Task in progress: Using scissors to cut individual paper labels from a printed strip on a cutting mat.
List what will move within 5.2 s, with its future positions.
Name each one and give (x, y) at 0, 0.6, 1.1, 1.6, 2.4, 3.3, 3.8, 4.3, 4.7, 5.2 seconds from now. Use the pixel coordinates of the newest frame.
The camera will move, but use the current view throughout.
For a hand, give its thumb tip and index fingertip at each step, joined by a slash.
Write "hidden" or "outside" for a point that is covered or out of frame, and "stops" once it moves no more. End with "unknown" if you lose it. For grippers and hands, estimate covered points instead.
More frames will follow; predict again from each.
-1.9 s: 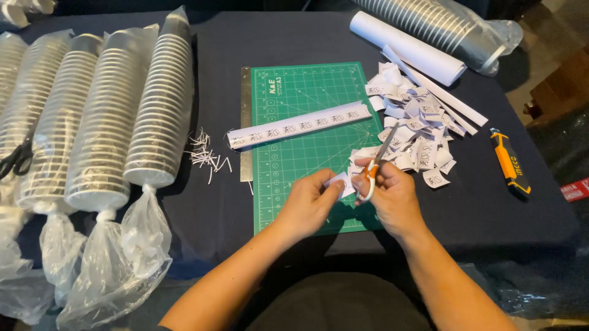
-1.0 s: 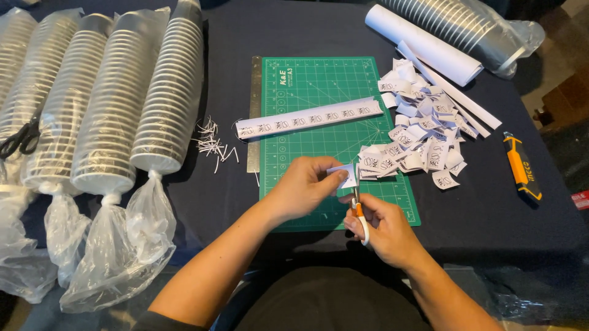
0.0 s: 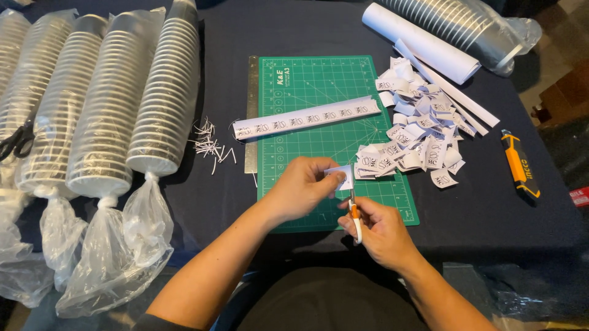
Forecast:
orange and white scissors: (354, 210) (353, 211) (351, 212) (350, 211) (452, 190) (448, 191) (445, 195) (455, 196) (452, 197) (449, 196)
pile of cut paper labels: (414, 127) (414, 127) (414, 127) (414, 127) (414, 127) (414, 127) (414, 127) (429, 121) (426, 123) (424, 123)
left hand: (338, 178)/(344, 184) (344, 181)/(334, 200) (340, 183)/(332, 201) (340, 181)/(331, 200) (392, 130)/(388, 108) (227, 145)/(211, 148) (360, 191)/(331, 154) (419, 156)/(396, 131) (326, 117)/(314, 113) (405, 165)/(380, 146)
right hand: (340, 220)/(339, 207) (340, 223)/(338, 211) (338, 224)/(336, 215) (338, 223)/(337, 217) (438, 192)/(432, 187) (430, 195)/(431, 187) (428, 198)/(428, 190) (439, 201)/(436, 192) (436, 201)/(433, 193) (433, 200)/(430, 192)

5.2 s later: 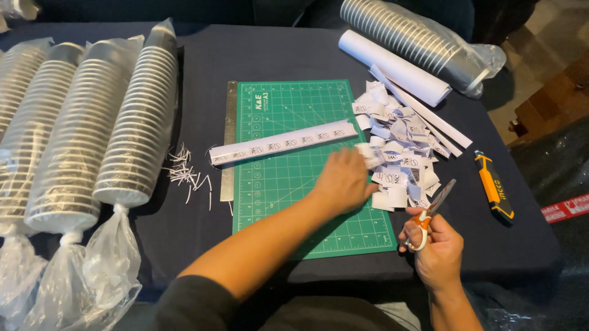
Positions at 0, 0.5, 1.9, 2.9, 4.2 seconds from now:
orange and white scissors: (424, 218) (423, 217) (419, 217) (412, 211) (357, 200)
printed label strip: (283, 143) (283, 144) (287, 154) (278, 176) (273, 159)
left hand: (381, 186)/(357, 167) (306, 135)/(303, 136) (310, 147)/(307, 154) (332, 164)/(323, 167) (321, 156)/(312, 167)
right hand: (409, 222)/(407, 213) (407, 222)/(405, 212) (403, 223)/(403, 210) (397, 216)/(402, 197) (344, 210)/(341, 200)

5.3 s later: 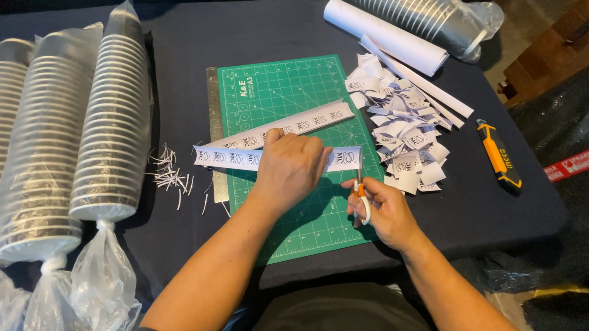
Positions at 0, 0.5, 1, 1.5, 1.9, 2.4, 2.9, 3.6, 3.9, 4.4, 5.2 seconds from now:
orange and white scissors: (360, 188) (360, 189) (359, 189) (359, 190) (360, 191) (361, 191) (363, 189) (365, 192) (474, 128) (347, 195) (346, 191)
left hand: (328, 147)/(313, 158) (328, 147)/(313, 159) (329, 147)/(313, 159) (327, 146)/(313, 159) (327, 148)/(314, 162) (328, 150)/(315, 163) (322, 154)/(314, 163) (315, 146)/(309, 150) (311, 142)/(306, 152) (321, 150)/(316, 158) (325, 155)/(323, 161)
right hand: (350, 200)/(344, 188) (348, 200)/(344, 189) (348, 202)/(345, 190) (345, 202)/(345, 191) (346, 203)/(347, 192) (348, 201)/(347, 193) (350, 198)/(349, 192) (355, 202)/(356, 188) (454, 149)/(450, 143) (334, 209)/(332, 197) (335, 203)/(330, 195)

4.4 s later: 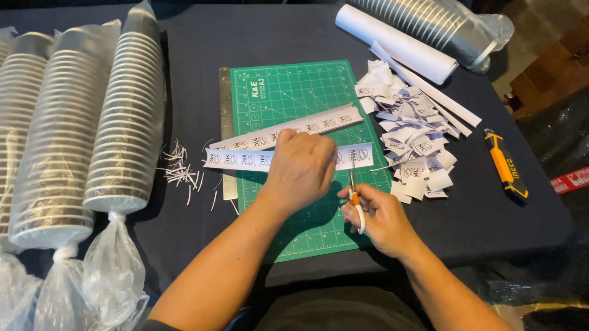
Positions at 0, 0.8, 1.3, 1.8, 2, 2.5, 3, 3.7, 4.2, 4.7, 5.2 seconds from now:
orange and white scissors: (354, 197) (353, 193) (352, 194) (352, 194) (352, 194) (371, 180) (381, 176) (349, 199) stops
printed label strip: (289, 159) (291, 163) (291, 163) (291, 163) (291, 163) (280, 166) (291, 162) (295, 167) stops
left hand: (332, 151)/(327, 159) (336, 156)/(333, 162) (336, 156)/(333, 161) (335, 156)/(332, 161) (334, 156)/(331, 162) (339, 160)/(335, 167) (334, 157)/(329, 163) (339, 161)/(332, 169) stops
right hand: (341, 210)/(340, 199) (343, 204)/(338, 196) (340, 205)/(337, 197) (340, 206)/(339, 198) (341, 207)/(340, 200) (355, 188)/(354, 178) (364, 186)/(365, 174) (338, 211)/(335, 201) stops

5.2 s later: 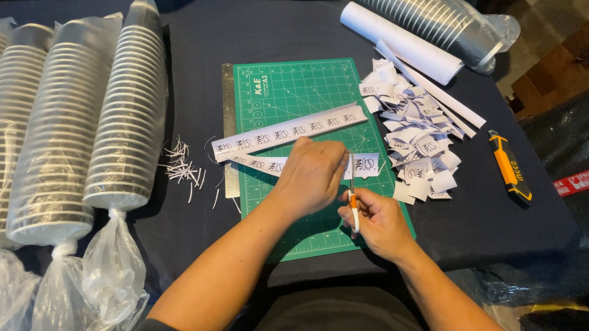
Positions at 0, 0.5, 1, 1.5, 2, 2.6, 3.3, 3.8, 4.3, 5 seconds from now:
orange and white scissors: (352, 200) (371, 183) (399, 166) (357, 201) (356, 199) (354, 199) (354, 199) (387, 176) (376, 199) (358, 201)
printed label strip: (301, 166) (288, 167) (312, 165) (317, 166) (317, 167) (317, 167) (317, 167) (308, 171) (321, 165) (326, 170)
left hand: (347, 157)/(336, 171) (347, 163)/(340, 171) (344, 160)/(338, 166) (347, 161)/(338, 169) (345, 160)/(339, 169) (343, 159)/(335, 171) (344, 157)/(336, 173) (354, 168)/(347, 177) (343, 158)/(335, 165) (347, 163)/(341, 172)
right hand: (339, 211)/(340, 201) (354, 195)/(356, 184) (379, 173)/(386, 161) (345, 214)/(342, 203) (344, 210)/(345, 211) (342, 209)/(341, 200) (340, 211)/(341, 202) (361, 183)/(370, 167) (363, 209)/(358, 195) (345, 212)/(344, 209)

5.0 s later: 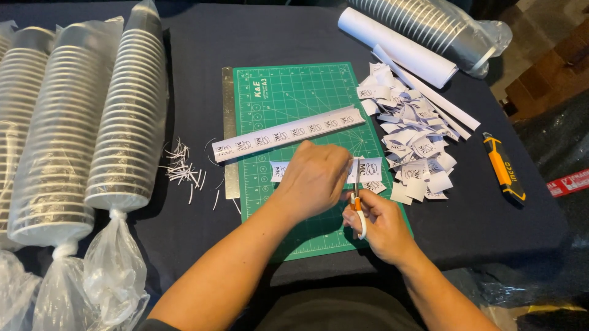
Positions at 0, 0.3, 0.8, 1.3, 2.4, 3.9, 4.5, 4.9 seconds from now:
orange and white scissors: (357, 202) (357, 203) (358, 203) (356, 203) (383, 182) (354, 204) stops
printed label strip: (326, 171) (327, 172) (327, 172) (325, 172) (316, 176) (352, 171) (348, 171) (346, 171)
left hand: (346, 164)/(340, 174) (345, 162)/(339, 173) (344, 163)/(339, 174) (344, 161)/(339, 174) (356, 178)/(349, 181) (344, 166)/(339, 171) stops
right hand: (344, 212)/(343, 210) (345, 212)/(345, 211) (345, 213)/(342, 205) (342, 213)/(341, 203) (358, 191)/(366, 175) (342, 214)/(339, 202) stops

